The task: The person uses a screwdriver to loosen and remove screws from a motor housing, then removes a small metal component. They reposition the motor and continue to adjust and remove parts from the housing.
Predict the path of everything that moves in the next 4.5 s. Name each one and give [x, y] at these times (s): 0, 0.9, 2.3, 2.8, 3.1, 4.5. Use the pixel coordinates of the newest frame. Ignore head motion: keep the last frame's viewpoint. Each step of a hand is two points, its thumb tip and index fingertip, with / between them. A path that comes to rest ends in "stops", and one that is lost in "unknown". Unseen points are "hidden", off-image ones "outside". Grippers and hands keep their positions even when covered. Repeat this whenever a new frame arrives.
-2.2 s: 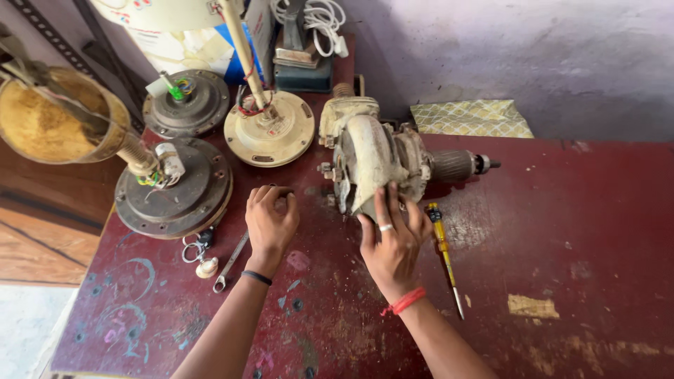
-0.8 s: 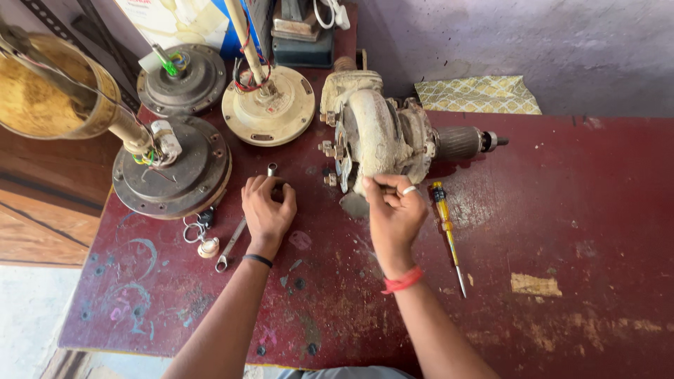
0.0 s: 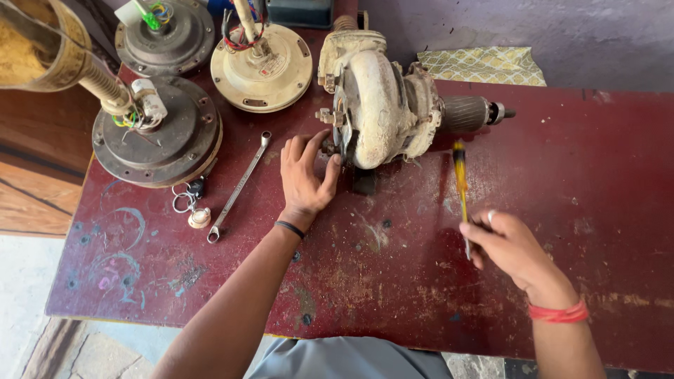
yellow screwdriver: [462, 189] [505, 61] [500, 55] [477, 55] [462, 63] [496, 53]
right hand: [465, 229]/[465, 240] [407, 112]/[406, 111] [400, 115]/[397, 117] [398, 113]/[398, 115] [400, 120]/[399, 123] [412, 113]/[416, 109]

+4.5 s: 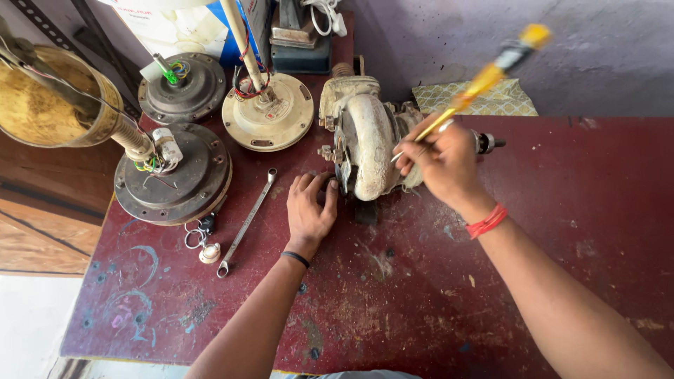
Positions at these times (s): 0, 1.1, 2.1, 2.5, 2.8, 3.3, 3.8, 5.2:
yellow screwdriver: [476, 88] [497, 88] [498, 112] [498, 89] [457, 89] [438, 90] [470, 78] [487, 94]
left hand: [334, 180]/[329, 173] [335, 180]/[330, 173] [338, 180]/[333, 174] [339, 180]/[332, 173] [333, 185]/[329, 174] [376, 97]/[372, 81] [394, 119]/[388, 118] [377, 110]/[372, 98]
right hand: [406, 141]/[410, 138] [412, 138]/[414, 140] [406, 150]/[406, 149] [401, 152]/[403, 152] [391, 146]/[392, 148] [390, 147]/[393, 146] [392, 146]/[392, 148] [411, 167]/[416, 173]

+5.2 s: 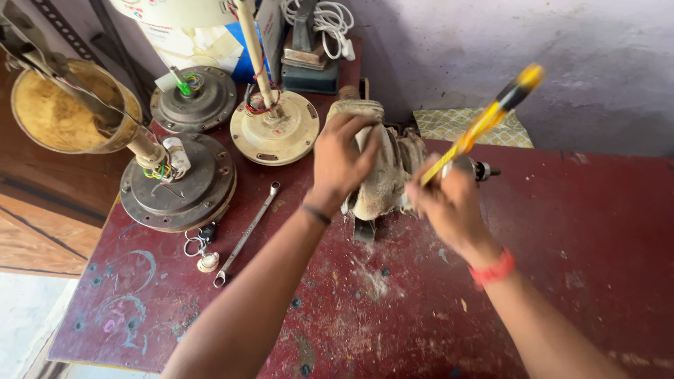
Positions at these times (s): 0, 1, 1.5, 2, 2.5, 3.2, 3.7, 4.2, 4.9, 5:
yellow screwdriver: [480, 126] [442, 259] stops
steel ring spanner: [249, 233] [393, 241] [423, 208] [424, 192] [427, 218] [419, 215] [412, 214] [416, 212] [417, 216] [416, 218]
left hand: [379, 132]/[375, 121] [388, 227]/[392, 224] [283, 194]/[279, 187] [319, 206]/[315, 196] [323, 217]/[321, 209] [328, 230]/[326, 222] [327, 234]/[326, 226] [336, 231]/[337, 225] [341, 232]/[342, 227] [343, 232]/[344, 226]
right hand: [409, 187]/[413, 193] [395, 264]/[391, 269] [431, 198]/[432, 200] [438, 202]/[439, 202] [433, 206]/[434, 208] [425, 221]/[418, 212] [422, 218]/[416, 213] [421, 209]/[419, 204] [418, 228]/[416, 221] [414, 227]/[412, 226]

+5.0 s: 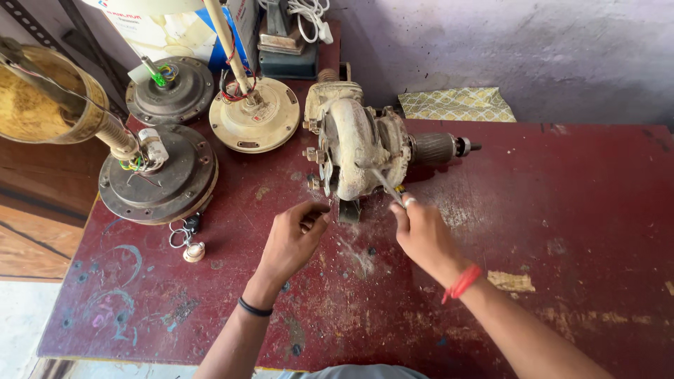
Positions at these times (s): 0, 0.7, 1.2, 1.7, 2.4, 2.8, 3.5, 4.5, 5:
steel ring spanner: [398, 198] [393, 260] [389, 213] [349, 262] [243, 270] [246, 266] stops
dark sandpaper strip: [350, 211] [350, 211] [350, 211] [350, 211] [350, 211] [348, 216] [357, 163] [357, 166] [355, 182]
left hand: [327, 216]/[328, 212] [318, 212]/[321, 207] [309, 210]/[316, 205] [335, 229]/[344, 236] [293, 230]/[286, 215] [351, 226]/[335, 219] [353, 180]/[338, 162] [347, 197]/[347, 140] [349, 206]/[343, 147]
right hand: [398, 208]/[396, 208] [388, 235]/[391, 228] [398, 194]/[401, 198] [351, 284]/[348, 287] [426, 258]/[440, 238] [394, 257]/[402, 243] [369, 163]/[376, 159] [369, 190]/[372, 146] [367, 199]/[363, 143]

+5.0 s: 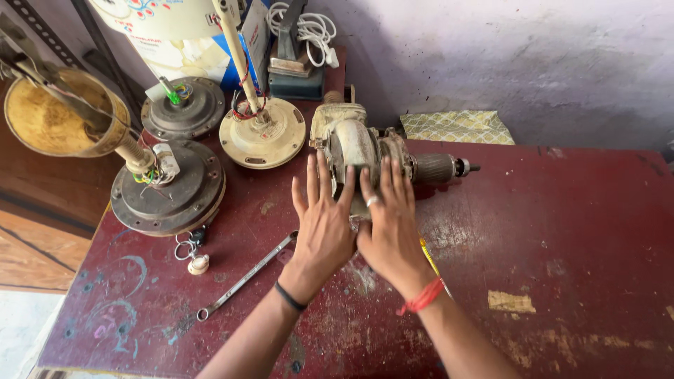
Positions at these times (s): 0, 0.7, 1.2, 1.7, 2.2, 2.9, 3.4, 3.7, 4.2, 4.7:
dark sandpaper strip: [358, 189] [356, 175] [360, 194] [361, 190] [367, 177] [369, 184] [374, 163] [371, 169] [371, 152] [363, 155]
left hand: [352, 213]/[348, 156] [347, 211]/[347, 150] [344, 219]/[349, 163] [357, 216]/[350, 158] [350, 202]/[357, 149] [354, 206]/[365, 154] [349, 195]/[361, 145] [356, 193]/[359, 139] [349, 183]/[358, 132] [349, 194]/[349, 138]
right hand: [369, 207]/[367, 154] [370, 209]/[365, 156] [370, 218]/[369, 163] [370, 214]/[368, 159] [377, 204]/[376, 152] [372, 204]/[377, 150] [377, 192]/[377, 150] [378, 187]/[377, 137] [378, 192]/[375, 142] [366, 196]/[368, 143]

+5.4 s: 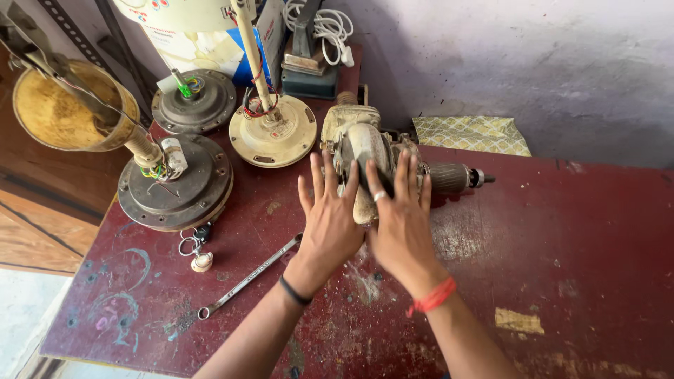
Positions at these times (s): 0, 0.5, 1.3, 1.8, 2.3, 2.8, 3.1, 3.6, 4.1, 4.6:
dark sandpaper strip: [371, 177] [370, 172] [368, 213] [376, 175] [365, 154] [370, 140] [368, 151] [367, 139] [366, 138] [367, 150]
left hand: [346, 222]/[348, 163] [361, 222]/[351, 165] [359, 207]/[355, 202] [351, 170]/[335, 164] [369, 179]/[352, 151] [385, 158]/[363, 137] [380, 169]/[374, 159] [384, 152]/[366, 153] [382, 170]/[379, 163] [375, 164]/[364, 162]
right hand: [373, 228]/[371, 166] [391, 213]/[374, 157] [376, 222]/[381, 219] [398, 199]/[405, 175] [376, 176]/[378, 140] [378, 165]/[384, 139] [375, 181]/[388, 151] [371, 170]/[373, 144] [371, 173]/[377, 148] [373, 173]/[383, 134]

